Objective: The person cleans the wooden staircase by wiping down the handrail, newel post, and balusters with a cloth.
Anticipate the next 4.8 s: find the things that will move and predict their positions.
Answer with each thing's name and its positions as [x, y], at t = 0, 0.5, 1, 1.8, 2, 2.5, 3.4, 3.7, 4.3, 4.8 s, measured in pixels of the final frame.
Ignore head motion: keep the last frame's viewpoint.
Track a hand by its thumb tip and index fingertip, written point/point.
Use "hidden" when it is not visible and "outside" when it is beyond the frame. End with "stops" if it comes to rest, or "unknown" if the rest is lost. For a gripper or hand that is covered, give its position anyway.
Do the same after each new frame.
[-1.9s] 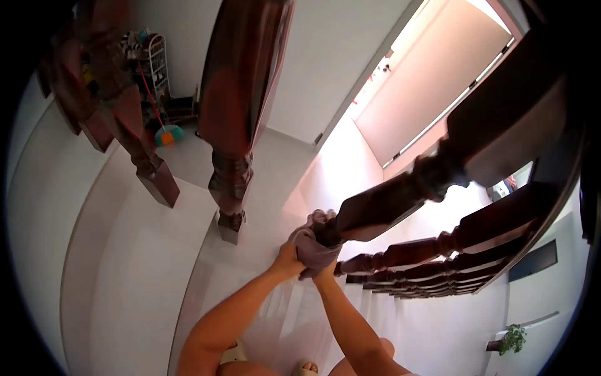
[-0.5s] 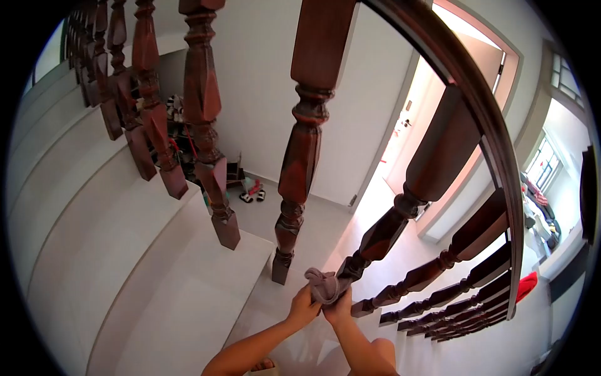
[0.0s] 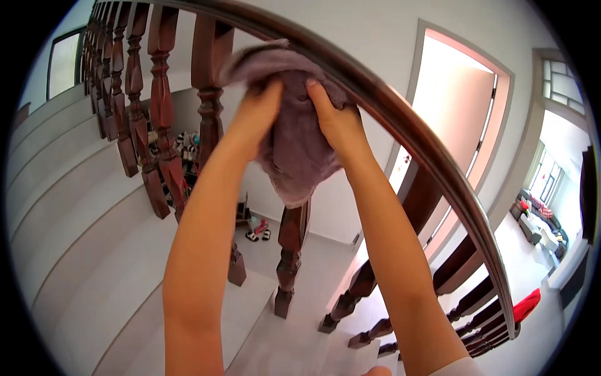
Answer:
purple-gray cleaning cloth: [295, 127] [290, 181] [298, 219] [304, 205] [297, 201] [286, 239] [281, 263] [283, 284] [286, 307] [291, 307]
left hand: [279, 83]/[275, 84] [283, 181]/[279, 168] [300, 227]/[283, 211] [301, 206]/[289, 182] [303, 204]/[292, 184] [299, 227]/[290, 211] [288, 272]/[282, 257] [288, 290]/[285, 282] [292, 308]/[286, 300] [290, 316]/[287, 316]
right hand: [317, 92]/[321, 91] [295, 175]/[305, 166] [300, 177]/[302, 169] [326, 211]/[318, 181] [305, 214]/[309, 178] [295, 208]/[298, 201] [287, 256]/[294, 233] [276, 278]/[287, 267] [281, 298]/[287, 287] [291, 285]/[288, 280]

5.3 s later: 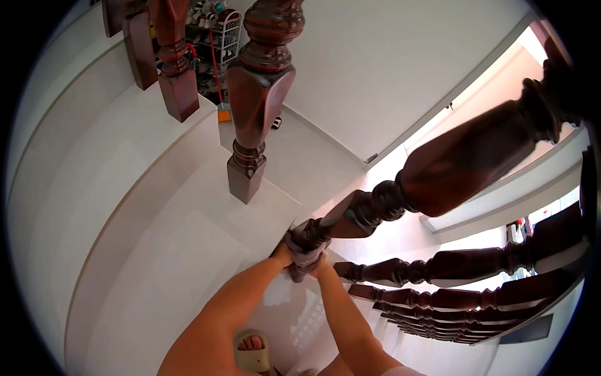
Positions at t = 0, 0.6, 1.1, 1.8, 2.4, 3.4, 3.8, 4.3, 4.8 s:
purple-gray cleaning cloth: [305, 252] [322, 259] [463, 351] hidden hidden hidden hidden hidden hidden
left hand: [303, 241]/[300, 233] [320, 253]/[311, 245] [337, 332]/[353, 319] unknown
right hand: [313, 243]/[301, 241] [312, 257]/[320, 243] [490, 368]/[502, 333] unknown

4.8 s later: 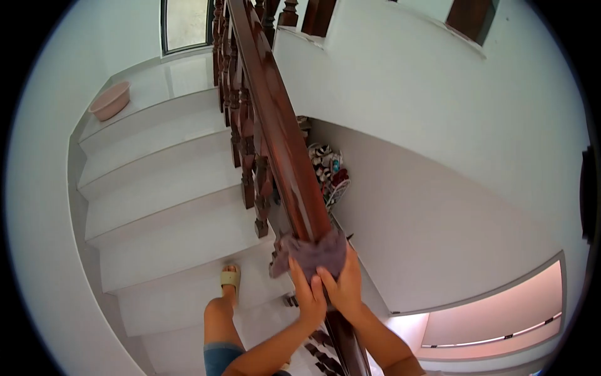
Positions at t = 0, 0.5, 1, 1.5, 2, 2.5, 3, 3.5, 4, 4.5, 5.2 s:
purple-gray cleaning cloth: [310, 255] [247, 38] [229, 2] [258, 86] [322, 279] [338, 369] [333, 354] [335, 351] [342, 348] [334, 346] [320, 339]
left hand: [316, 277]/[295, 258] [241, 45]/[241, 43] [226, 10]/[228, 7] [251, 102]/[250, 97] [317, 299]/[305, 280] outside/[335, 361] [329, 350]/[340, 339] [332, 338]/[348, 326] [339, 354]/[349, 340] [328, 346]/[338, 336] [316, 338]/[327, 331]
right hand: [321, 270]/[345, 241] [243, 42]/[271, 36] [223, 7]/outside [249, 100]/[280, 74] [317, 301]/[345, 272] outside [331, 353]/[348, 353] [325, 342]/[342, 360] [346, 362]/[363, 346] [329, 350]/[344, 348] [319, 342]/[339, 341]

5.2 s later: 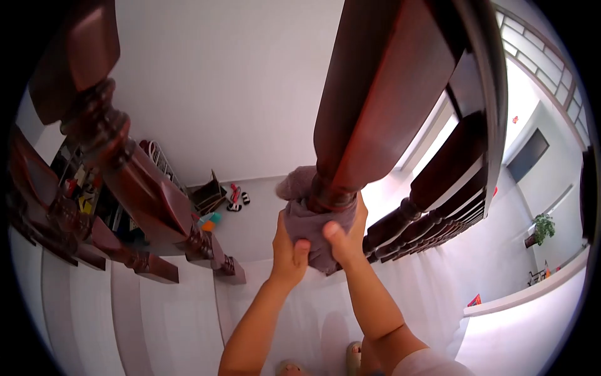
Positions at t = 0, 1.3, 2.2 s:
purple-gray cleaning cloth: [315, 226] [293, 258] [292, 269]
left hand: [307, 237]/[298, 209] [301, 271]/[285, 254] [284, 264]/[284, 253]
right hand: [321, 226]/[335, 175] [311, 246]/[298, 246] [309, 264]/[296, 266]

